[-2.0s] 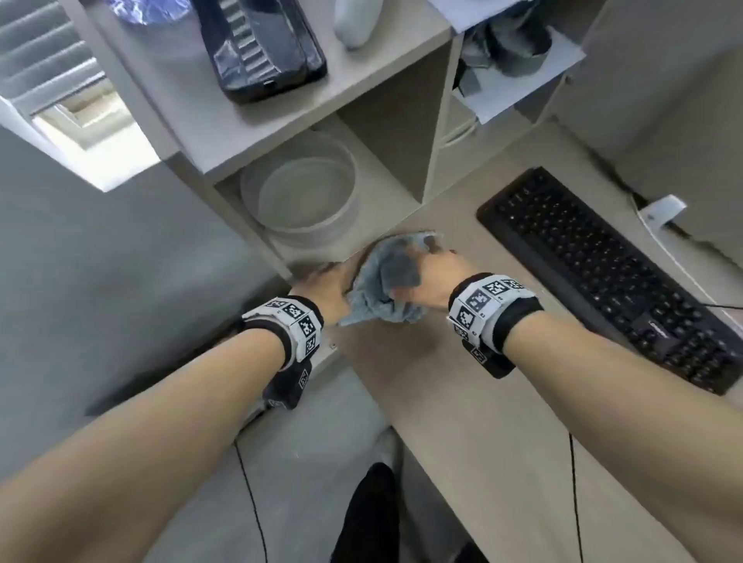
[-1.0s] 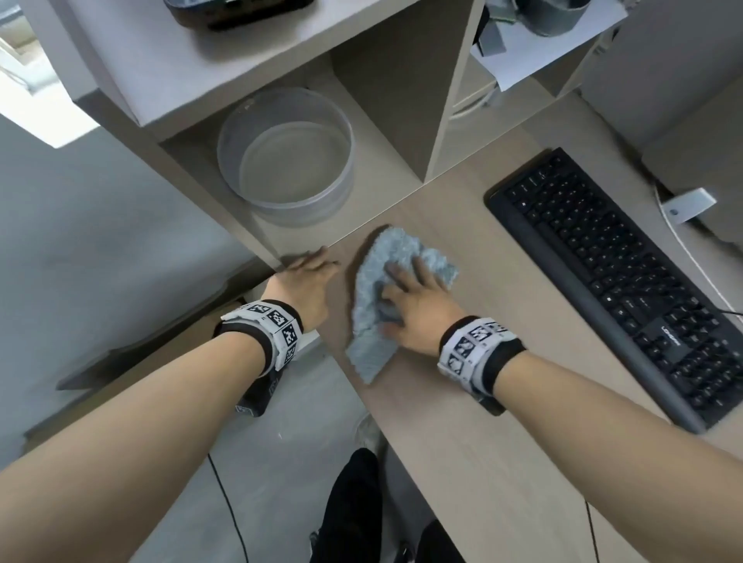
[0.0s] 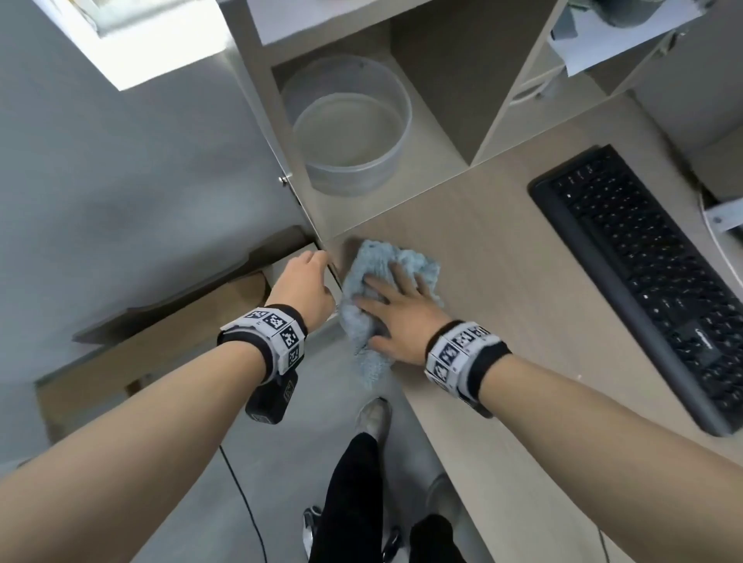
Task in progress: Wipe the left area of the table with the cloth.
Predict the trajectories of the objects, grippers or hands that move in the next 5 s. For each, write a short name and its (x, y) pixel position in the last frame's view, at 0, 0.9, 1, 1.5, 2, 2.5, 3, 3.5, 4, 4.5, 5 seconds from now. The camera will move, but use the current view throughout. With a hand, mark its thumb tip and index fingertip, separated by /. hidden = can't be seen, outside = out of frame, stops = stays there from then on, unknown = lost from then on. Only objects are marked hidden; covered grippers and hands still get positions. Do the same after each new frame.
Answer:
light blue cloth: (383, 296) (593, 342) (588, 368) (558, 364) (502, 319) (517, 342) (557, 413) (590, 486) (605, 511) (582, 507) (659, 554)
left hand: (317, 289)/(329, 260) (389, 345)/(393, 288) (390, 345)/(395, 288) (384, 341)/(396, 286) (355, 339)/(372, 297) (361, 347)/(372, 297) (413, 360)/(415, 313) (492, 419)/(512, 369) (481, 416)/(511, 369) (423, 414)/(450, 376) (411, 423)/(440, 388)
right hand: (372, 338)/(357, 294) (609, 371)/(585, 329) (596, 390)/(580, 348) (574, 376)/(568, 342) (503, 340)/(503, 307) (479, 391)/(501, 332) (558, 450)/(545, 404) (596, 524)/(583, 482) (612, 543)/(608, 498) (588, 540)/(587, 500) outside/(674, 558)

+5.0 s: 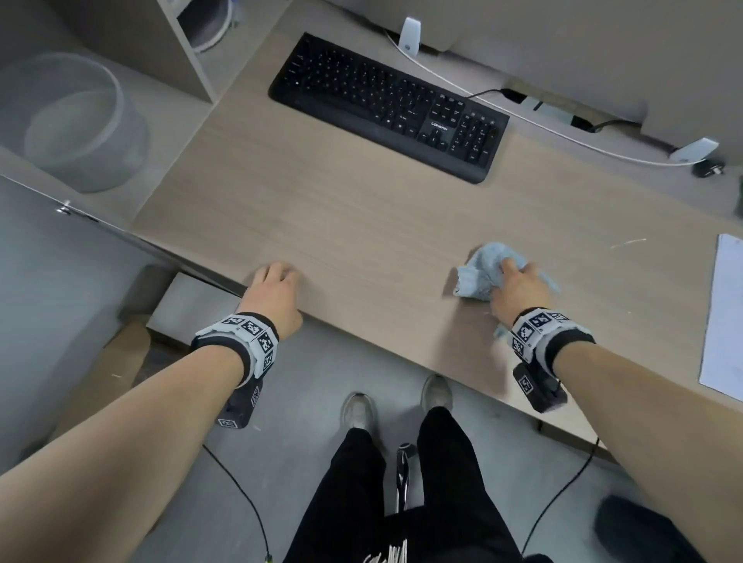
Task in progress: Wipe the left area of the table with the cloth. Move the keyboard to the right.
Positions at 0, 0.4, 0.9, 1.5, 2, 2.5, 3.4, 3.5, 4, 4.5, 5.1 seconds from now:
light blue cloth: (492, 274) (450, 280) (405, 315) (367, 297) (348, 293) (331, 294) (409, 236) (389, 231) (359, 253) stops
black keyboard: (389, 107) (389, 107) (389, 107) (389, 107) (389, 107) (389, 107) (389, 107) (389, 107) (392, 101) (386, 112) (519, 176)
left hand: (285, 311)/(295, 275) (292, 314)/(292, 277) (295, 311)/(294, 276) (269, 305)/(278, 261) (251, 307)/(250, 260) (248, 301)/(253, 264) (300, 250)/(309, 236) (306, 227)/(312, 219) (305, 101)/(287, 98) (312, 61)/(298, 73) (474, 91)/(418, 114)
right hand: (503, 293)/(502, 271) (477, 296)/(471, 262) (432, 320)/(426, 293) (378, 299)/(380, 278) (330, 337)/(322, 303) (340, 336)/(304, 304) (415, 235)/(418, 207) (395, 221)/(406, 192) (466, 139)/(487, 134) (471, 134)/(492, 143) (626, 192)/(641, 215)

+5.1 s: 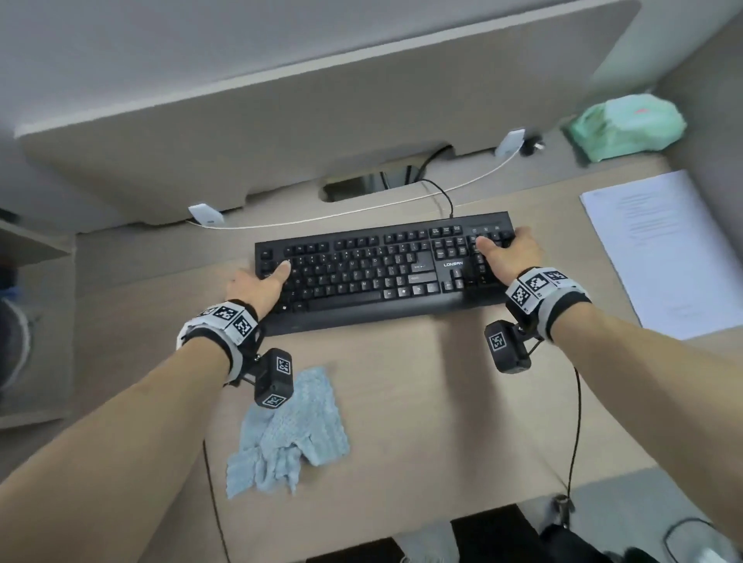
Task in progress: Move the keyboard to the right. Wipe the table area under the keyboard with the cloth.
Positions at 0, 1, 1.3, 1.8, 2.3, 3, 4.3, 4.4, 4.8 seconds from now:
light blue cloth: (290, 432) (290, 432) (290, 432) (277, 426) (338, 284) (392, 238) (292, 276) (310, 240) (255, 262)
black keyboard: (385, 272) (549, 262) (575, 257) (548, 252) stops
left hand: (289, 257)/(260, 283) (468, 268)/(433, 266) (346, 304)/(327, 304) (182, 414)/(170, 402) (169, 393)/(152, 373) (228, 347)/(176, 320) (230, 343)/(175, 318) (228, 344)/(174, 318) (167, 355)/(131, 338)
right hand: (479, 238)/(505, 240) (621, 242)/(636, 232) (470, 285)/(476, 274) (258, 468)/(261, 418) (295, 318)/(322, 288) (351, 275)/(365, 232) (289, 304)/(265, 277) (290, 278)/(282, 243) (235, 302)/(222, 272)

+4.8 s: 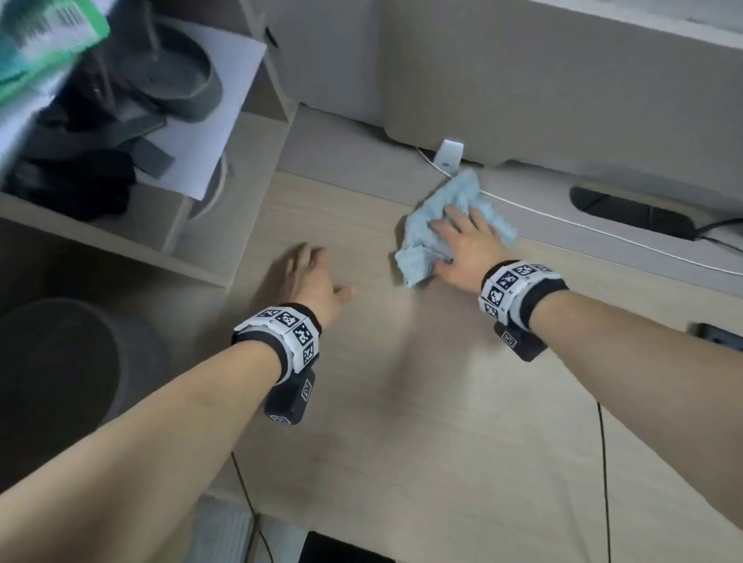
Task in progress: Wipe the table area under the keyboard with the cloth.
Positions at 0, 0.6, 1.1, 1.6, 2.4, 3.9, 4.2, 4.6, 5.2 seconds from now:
light blue cloth: (447, 226) (319, 219) (333, 153) (419, 188) (319, 215) (342, 240) (285, 328) (466, 257) (341, 290)
left hand: (348, 285)/(318, 245) (261, 296)/(259, 253) (261, 301)/(259, 253) (260, 296)/(260, 255) (263, 301)/(261, 258) (221, 367)/(212, 319) (236, 370)/(215, 332) (251, 398)/(229, 349) (201, 461)/(193, 417)
right hand: (434, 266)/(431, 225) (313, 257)/(287, 220) (298, 189)/(294, 152) (390, 212)/(403, 177) (308, 253)/(285, 215) (328, 296)/(316, 250) (296, 384)/(259, 349) (437, 299)/(450, 258) (331, 352)/(311, 302)

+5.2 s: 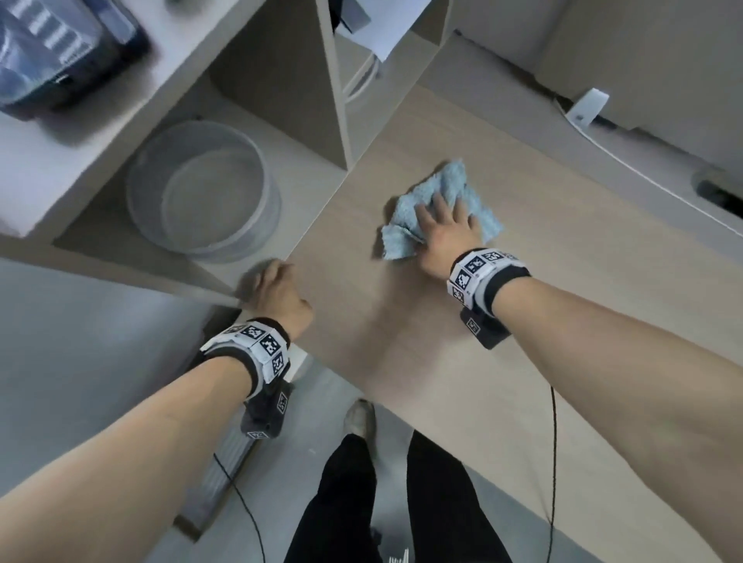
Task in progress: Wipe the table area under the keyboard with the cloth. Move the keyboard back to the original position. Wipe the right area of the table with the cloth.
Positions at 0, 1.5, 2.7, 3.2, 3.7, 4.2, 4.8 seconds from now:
light blue cloth: (439, 211) (520, 347) (648, 450) stops
black keyboard: outside outside outside outside (577, 231) (502, 179) (497, 174)
left hand: (295, 304)/(292, 270) (347, 322)/(343, 294) outside outside (521, 158)/(492, 158) (439, 105)/(430, 91) (565, 164)/(556, 137)
right hand: (427, 252)/(420, 204) (491, 377)/(510, 337) outside outside outside (634, 184)/(637, 226) (685, 242)/(682, 271)

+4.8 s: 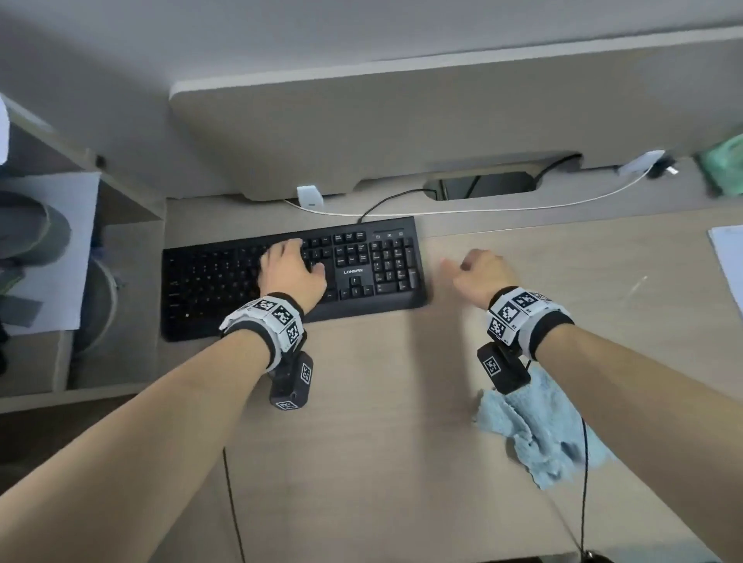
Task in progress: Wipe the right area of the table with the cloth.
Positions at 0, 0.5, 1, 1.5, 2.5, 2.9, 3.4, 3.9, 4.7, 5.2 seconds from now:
light blue cloth: (543, 427) (528, 412) (639, 310) (641, 278) (553, 231) (526, 227) (591, 257) (632, 297) (651, 425) (643, 458)
left hand: (317, 266)/(298, 243) (481, 306)/(463, 274) (507, 297)/(481, 257) (500, 294)/(492, 252) (460, 300)/(454, 265) (458, 299)/(451, 262) (472, 288)/(461, 258) (508, 306)/(502, 264) (499, 367)/(509, 330) (498, 396)/(508, 355)
right hand: (444, 260)/(463, 272) (526, 400)/(542, 388) (631, 326)/(640, 293) (636, 297)/(641, 264) (529, 259)/(535, 220) (516, 253)/(511, 215) (581, 269)/(583, 241) (625, 313)/(629, 281) (625, 428)/(659, 404) (612, 470)/(649, 442)

